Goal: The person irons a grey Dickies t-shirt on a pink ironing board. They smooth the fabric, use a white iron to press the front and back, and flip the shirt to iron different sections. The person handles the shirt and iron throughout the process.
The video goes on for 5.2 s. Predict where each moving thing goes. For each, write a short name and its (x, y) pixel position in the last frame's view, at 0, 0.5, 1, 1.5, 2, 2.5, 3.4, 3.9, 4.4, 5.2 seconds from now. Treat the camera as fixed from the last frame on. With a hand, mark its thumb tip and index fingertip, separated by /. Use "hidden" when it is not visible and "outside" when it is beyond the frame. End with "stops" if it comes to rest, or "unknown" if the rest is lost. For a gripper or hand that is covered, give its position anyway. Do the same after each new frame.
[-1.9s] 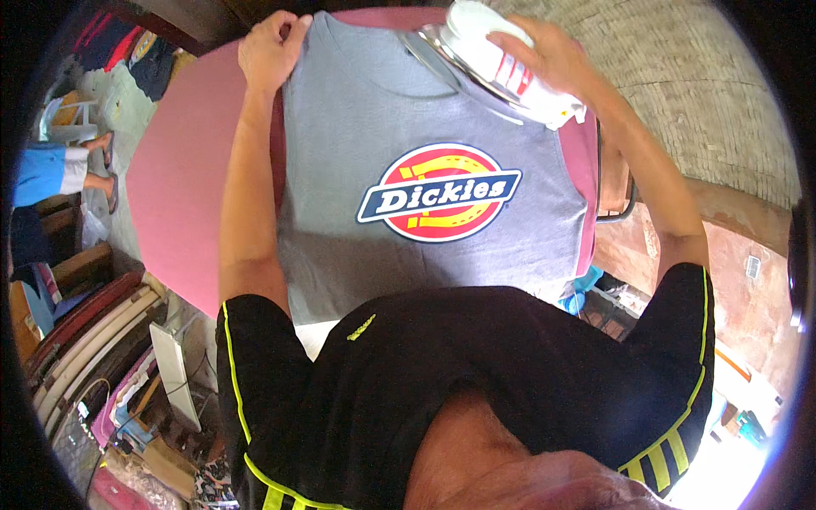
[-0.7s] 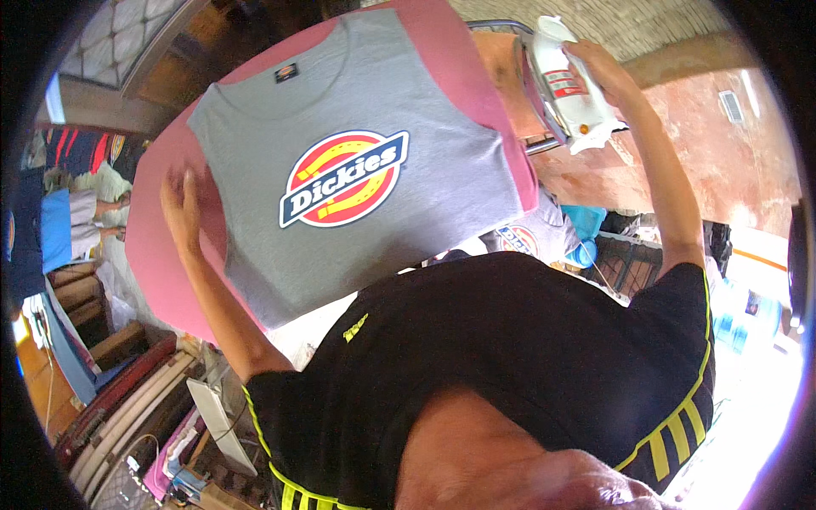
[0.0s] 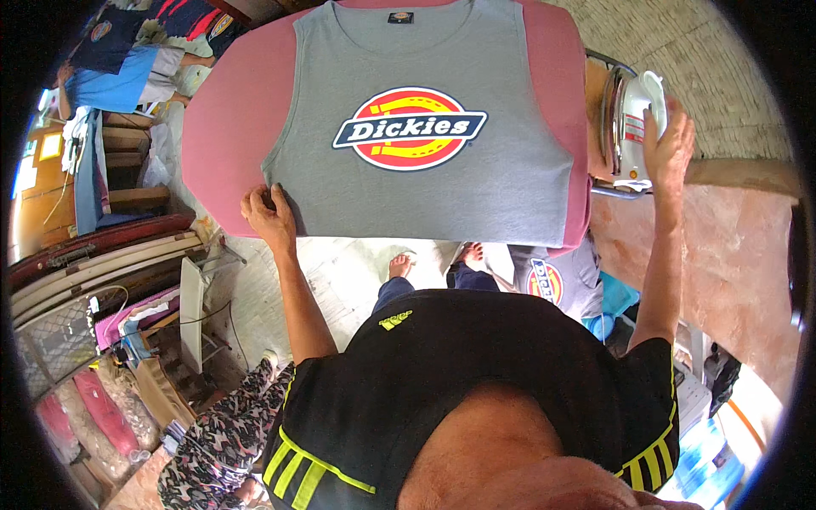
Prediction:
grey Dickies sleeveless shirt: (411, 138) (420, 135) (437, 290) (530, 316) (571, 285) (540, 271) (541, 272) (545, 275) (551, 268) (551, 268)
grey Dickies sleeveless shirt: hidden hidden hidden (359, 197) (359, 197) (359, 197) (359, 197) (359, 197) (335, 203) (299, 215)
left hand: (275, 187)/(266, 188) (269, 189)/(270, 187) (215, 217)/(211, 203) (515, 218)/(522, 215) (528, 226)/(526, 216) (494, 211)/(491, 201) (508, 247)/(505, 243) (513, 272)/(511, 266) (513, 272)/(510, 267) (329, 212)/(323, 203)
right hand: (645, 107)/(666, 94) (561, 187)/(575, 184) (585, 397)/(590, 392) (597, 399)/(603, 393) (574, 373)/(577, 372) (538, 344)/(541, 343) (531, 343)/(537, 342) (568, 252)/(578, 245) (550, 264)/(561, 254) (395, 267)/(391, 261)

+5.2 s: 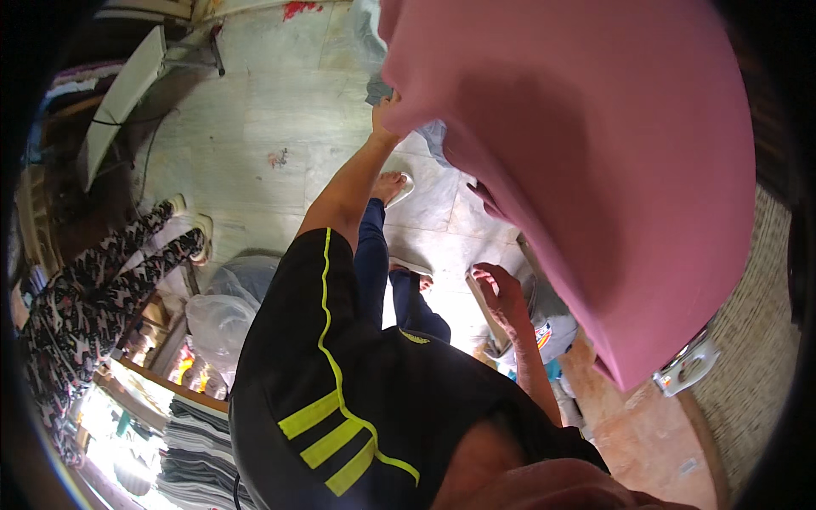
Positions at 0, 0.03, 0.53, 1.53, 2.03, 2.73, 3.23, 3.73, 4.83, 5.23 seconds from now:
grey Dickies sleeveless shirt: (380, 89) (379, 89) (415, 173) outside (729, 334) (670, 253) (662, 291) (675, 273) (683, 305) (714, 350)
left hand: (404, 113)/(407, 97) (402, 111)/(406, 95) (438, 268)/(433, 260) outside unknown
right hand: (479, 279)/(477, 267) (479, 277)/(477, 265) (484, 253)/(480, 222) (557, 420)/(570, 400) unknown

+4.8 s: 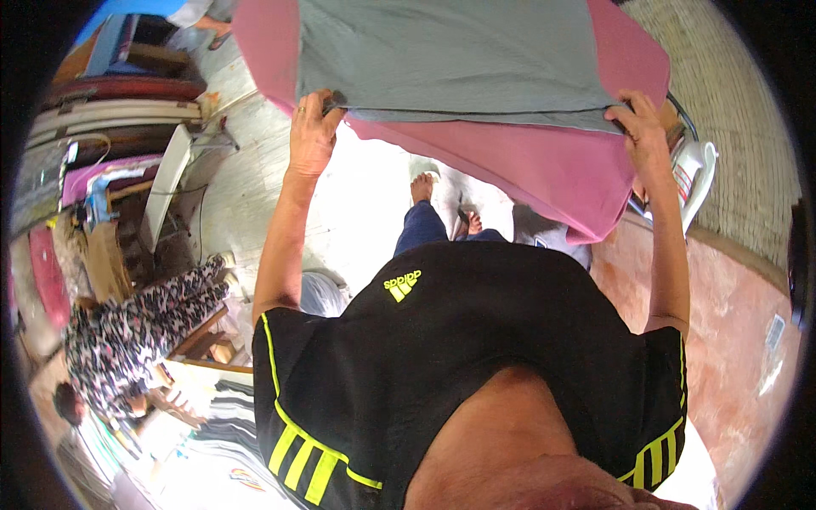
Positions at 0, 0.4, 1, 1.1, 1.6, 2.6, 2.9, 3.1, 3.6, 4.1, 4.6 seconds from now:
grey Dickies sleeveless shirt: (449, 57) (416, 33) (124, 218) (157, 206) (144, 246) (103, 179) (100, 225) (400, 28) (426, 46) (495, 78) (477, 74)
left hand: (331, 115)/(341, 109) (257, 126)/(260, 114) (104, 347)/(96, 345) (109, 316)/(103, 315) (214, 359)/(210, 358) (56, 353)/(49, 351) (121, 381)/(81, 386) (436, 206)/(453, 176) (489, 167)/(509, 130) (572, 217)/(608, 192) (571, 191)/(587, 149)
right hand: (628, 124)/(618, 110) (685, 49)/(667, 25) unknown

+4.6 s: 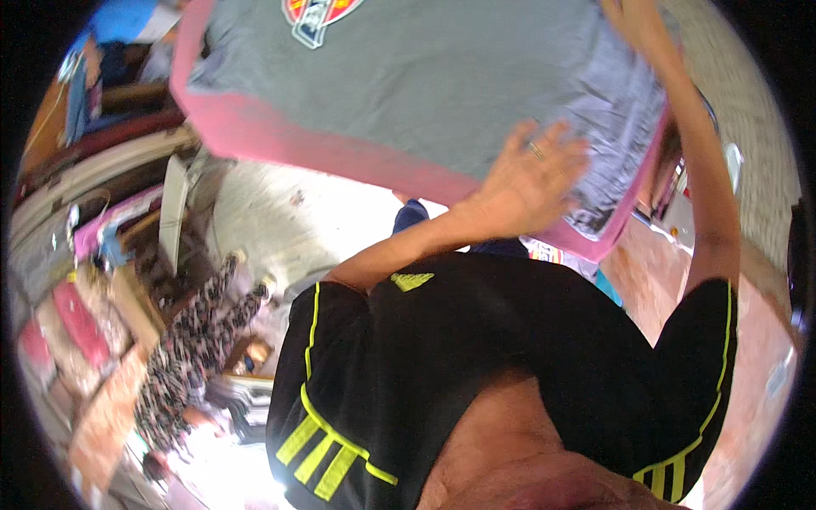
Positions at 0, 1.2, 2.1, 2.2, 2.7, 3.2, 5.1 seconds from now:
grey Dickies sleeveless shirt: (433, 83) (395, 28) (344, 55) (343, 53) (401, 64) (418, 68) hidden
left hand: (560, 208)/(576, 159) (222, 65)/(223, 46) (204, 63)/(189, 61) (226, 70)/(214, 70) (302, 79)/(300, 84) (299, 83)/(283, 68) unknown
right hand: outside outside outside outside (596, 144)/(610, 134) (599, 192)/(607, 192) unknown

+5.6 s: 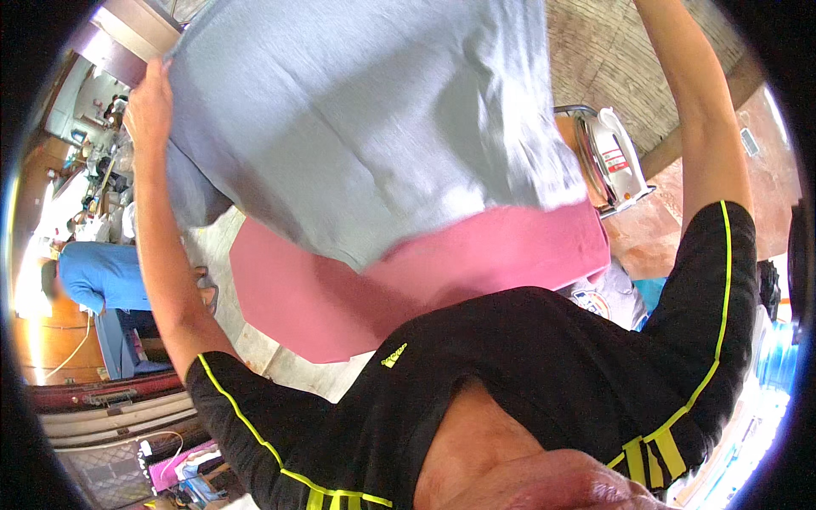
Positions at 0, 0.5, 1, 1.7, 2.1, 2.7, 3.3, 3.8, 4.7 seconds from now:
grey Dickies sleeveless shirt: (370, 121) (297, 90) (443, 221) (457, 227) (468, 234) (449, 222) (412, 218) (401, 236) (398, 241)
left hand: (163, 67)/(156, 61) (177, 152)/(182, 121) (364, 322)/(368, 316) (485, 103)/(492, 101) (510, 96)/(511, 89) (384, 237)/(366, 219) (288, 299)/(272, 309) (284, 317)/(269, 316) (279, 324)/(262, 323)

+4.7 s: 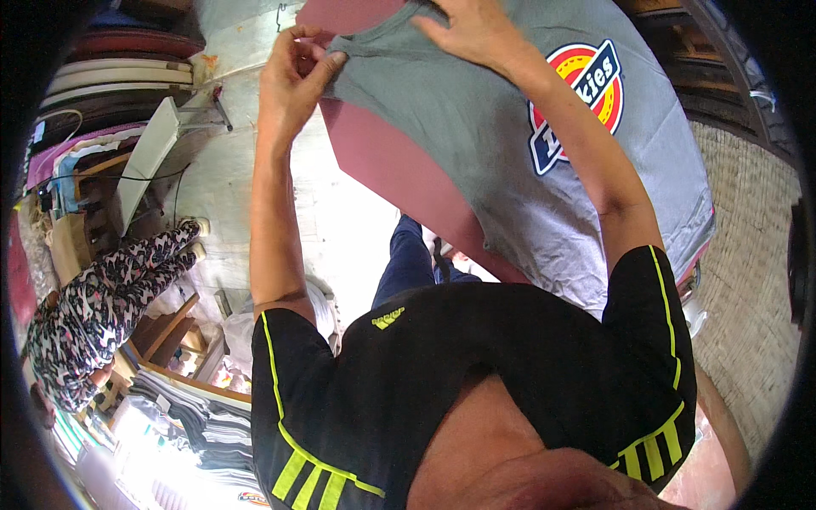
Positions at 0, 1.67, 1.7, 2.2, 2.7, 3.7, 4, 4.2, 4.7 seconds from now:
white clothes iron: (694, 316) (694, 316) (694, 316) (694, 316) (694, 316) (694, 316) (674, 316) (677, 321) (647, 309)
grey Dickies sleeveless shirt: (561, 147) (545, 156) (545, 155) (558, 153) stops
left hand: (345, 52)/(321, 29) (461, 179)/(439, 171) (453, 178)/(433, 172) (475, 114)/(447, 85) (373, 36)/(328, 5) (582, 315)/(611, 301) (587, 308)/(609, 298) (585, 307)/(608, 295) (555, 119)/(553, 69)
right hand: (416, 17)/outside (603, 293)/(622, 283) (602, 294)/(623, 285) (604, 223)/(622, 204) (583, 210)/(615, 190) (672, 318)/(691, 320) (682, 313)/(685, 311) (692, 306)/(683, 305) (647, 290)/(656, 283)

